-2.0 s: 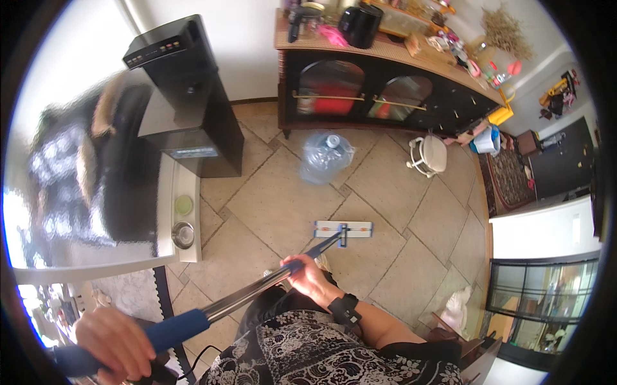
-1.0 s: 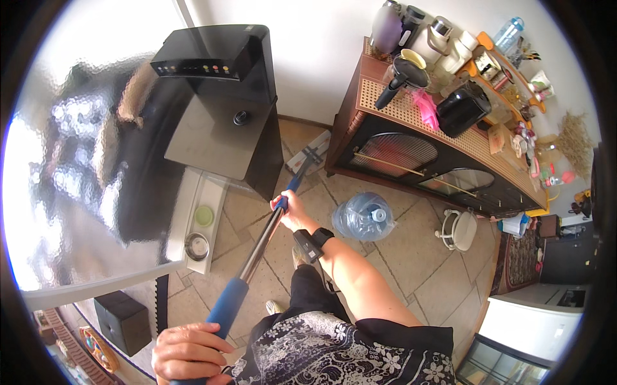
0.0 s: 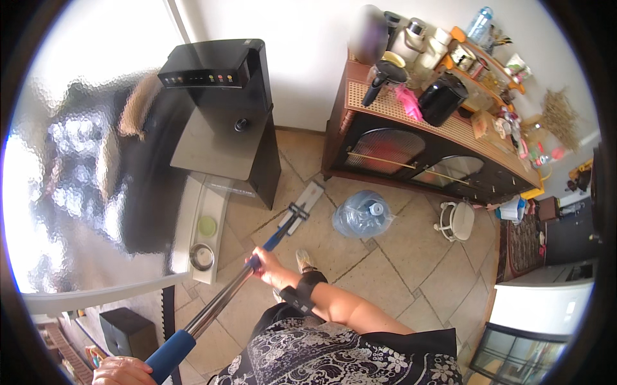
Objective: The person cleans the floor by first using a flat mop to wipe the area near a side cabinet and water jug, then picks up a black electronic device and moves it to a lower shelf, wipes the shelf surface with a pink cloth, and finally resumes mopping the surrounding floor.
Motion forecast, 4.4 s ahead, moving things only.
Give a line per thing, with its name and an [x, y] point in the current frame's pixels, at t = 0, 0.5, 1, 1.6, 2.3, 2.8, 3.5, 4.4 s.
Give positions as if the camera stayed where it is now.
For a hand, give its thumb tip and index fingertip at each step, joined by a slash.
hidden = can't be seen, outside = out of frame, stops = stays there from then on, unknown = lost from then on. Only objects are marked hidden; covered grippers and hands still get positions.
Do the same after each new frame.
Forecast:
blue-handled flat mop: [254, 263] [258, 369] outside [405, 317] [463, 185] [458, 168] [463, 172] [469, 74]
right hand: [253, 251]/[253, 254] [267, 287]/[265, 290] [283, 299]/[281, 302] [381, 277]/[376, 280] [467, 183]/[467, 181] [463, 171]/[458, 167] [465, 177]/[454, 173] [315, 139]/[317, 135]

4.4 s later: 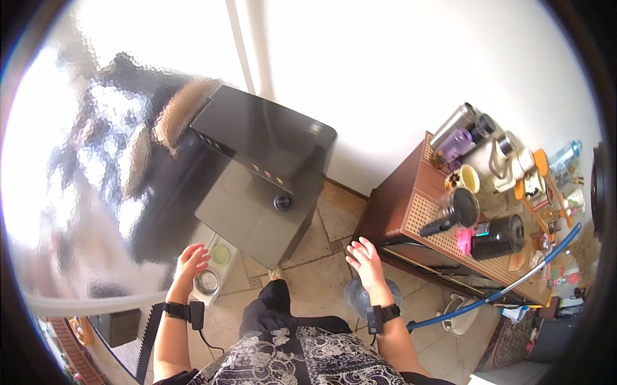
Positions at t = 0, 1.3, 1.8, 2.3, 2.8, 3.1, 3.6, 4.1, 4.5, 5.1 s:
black water dispenser: [265, 188] [249, 184] [253, 176] [264, 152] [274, 146] [283, 150] [281, 153] [285, 148] [281, 135] [281, 129]
left hand: [201, 250]/[204, 246] [208, 201]/[208, 201] [212, 197]/[211, 198] [225, 178]/[223, 180] [233, 173]/[231, 175] [233, 175]/[232, 178] [231, 174]/[229, 178] [234, 168]/[231, 173] [238, 159]/[235, 164] [235, 159]/[233, 164]
right hand: [358, 251]/[362, 239] [311, 185]/[318, 170] [319, 180]/[325, 156] [333, 149]/[337, 134] [337, 138]/[342, 127] [341, 134]/[344, 126] [341, 139]/[343, 131] [347, 140]/[349, 134] [342, 125]/[345, 116] [341, 114]/[345, 105]

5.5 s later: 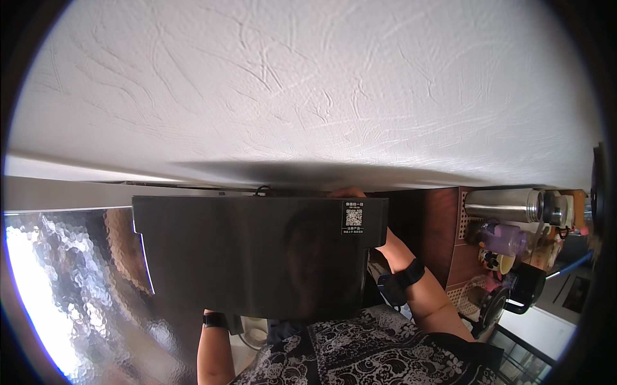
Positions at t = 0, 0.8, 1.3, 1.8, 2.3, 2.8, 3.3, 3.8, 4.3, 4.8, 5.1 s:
black water dispenser: [258, 258] [270, 243] [266, 238] [258, 241] [274, 228] [276, 225] [275, 222] [262, 243] [245, 250] [237, 254] [239, 252]
left hand: [221, 277]/[221, 276] [229, 269]/[230, 268] [237, 288]/[238, 291] [232, 284]/[229, 283] [232, 283]/[229, 282] [232, 281]/[232, 283] [237, 283]/[236, 287] [253, 283]/[245, 277] [249, 286]/[241, 281] stops
right hand: [336, 219]/[335, 199] [346, 211]/[344, 198] [367, 218]/[366, 209] [375, 215]/[375, 206] [355, 205]/[357, 194] [336, 281]/[323, 281] [342, 276]/[326, 281] [354, 275]/[356, 273] [357, 219]/[354, 219] [350, 226]/[351, 230] [352, 228]/[350, 230]

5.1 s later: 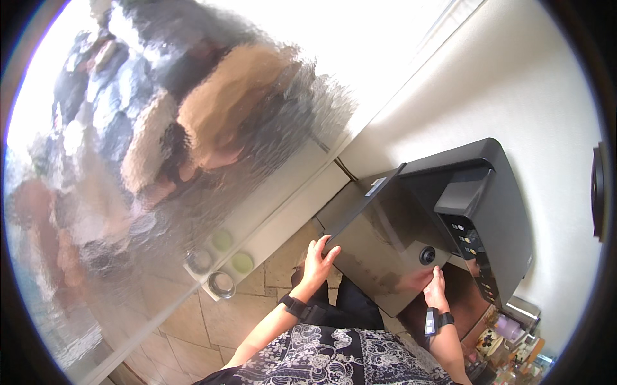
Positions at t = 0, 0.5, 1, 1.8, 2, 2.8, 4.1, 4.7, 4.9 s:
glass kettle with black lid: [470, 372] [470, 372] [470, 372] [470, 372] [470, 372] [470, 372] [448, 332] [414, 234] [408, 233]
left hand: [340, 250]/[329, 237] [342, 250]/[330, 236] [346, 268]/[333, 255] [333, 248]/[325, 247] [334, 256]/[325, 263] [413, 348]/[407, 345] [357, 327]/[353, 323] [291, 299]/[289, 297] [288, 297]/[287, 295]
right hand: [438, 266]/[432, 266] [440, 266]/[432, 264] [432, 278]/[422, 274] [413, 291]/[401, 286] [399, 301]/[396, 295] [445, 382]/[444, 375] [418, 352]/[419, 346] [372, 252]/[371, 249] [364, 246]/[366, 242]

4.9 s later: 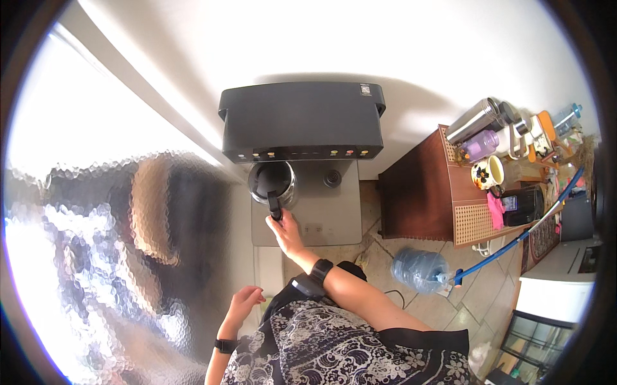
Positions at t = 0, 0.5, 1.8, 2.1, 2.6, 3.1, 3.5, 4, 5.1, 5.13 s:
pink cloth: [496, 210] [496, 210] [487, 206] [467, 228] [482, 265] [478, 276] [478, 276] [503, 258] [490, 209] [489, 209]
black electric kettle: [522, 206] [522, 206] [522, 206] [522, 206] [522, 206] [525, 205] [523, 213] [503, 233] [459, 241] [459, 241]
left hand: [259, 291]/[263, 291] [265, 284]/[268, 285] [413, 267]/[408, 267] [445, 256]/[439, 256] [522, 228]/[520, 215] [528, 222]/[521, 224] [526, 224]/[518, 224] [500, 246]/[494, 239] [455, 265]/[445, 258] [454, 265]/[444, 258]
right hand: [270, 218]/[275, 215] [267, 216]/[273, 209] [484, 217]/[488, 205] [468, 236]/[467, 230] [483, 262]/[476, 258] [479, 272]/[475, 268] [480, 271]/[476, 266] [506, 246]/[502, 245] [492, 194]/[486, 199] [492, 195]/[486, 201]

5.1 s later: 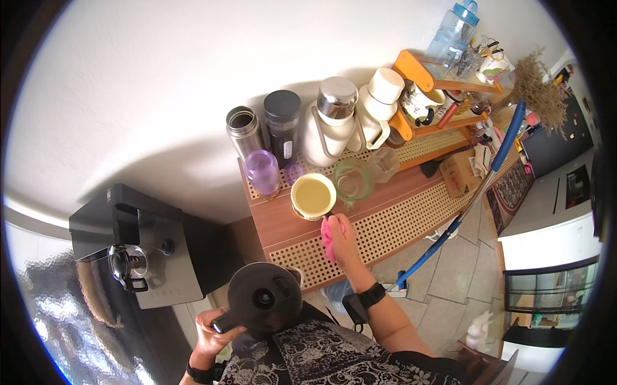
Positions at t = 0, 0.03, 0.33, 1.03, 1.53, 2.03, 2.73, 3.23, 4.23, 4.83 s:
pink cloth: [329, 239] [329, 239] [331, 243] [327, 238] [336, 238] [341, 238] [355, 235] [275, 280] outside [281, 383]
black electric kettle: [263, 298] [263, 298] [262, 300] [267, 296] [265, 295] [270, 301] [235, 311] [197, 311] [257, 349] [299, 348]
left hand: [246, 330]/[230, 323] [245, 330]/[229, 323] [244, 330]/[227, 325] [248, 328]/[231, 321] [248, 327]/[234, 323] [250, 333]/[238, 328] [219, 341]/[211, 335] [175, 333]/[169, 329] [233, 370]/[228, 368] outside/[280, 366]
right hand: [332, 216]/[327, 225] [333, 218]/[327, 227] [333, 224]/[328, 231] [335, 220]/[331, 213] [341, 218]/[338, 208] [349, 215]/[341, 209] [358, 246]/[363, 229] [282, 289]/[274, 277] [316, 384]/[314, 377] outside/[282, 383]

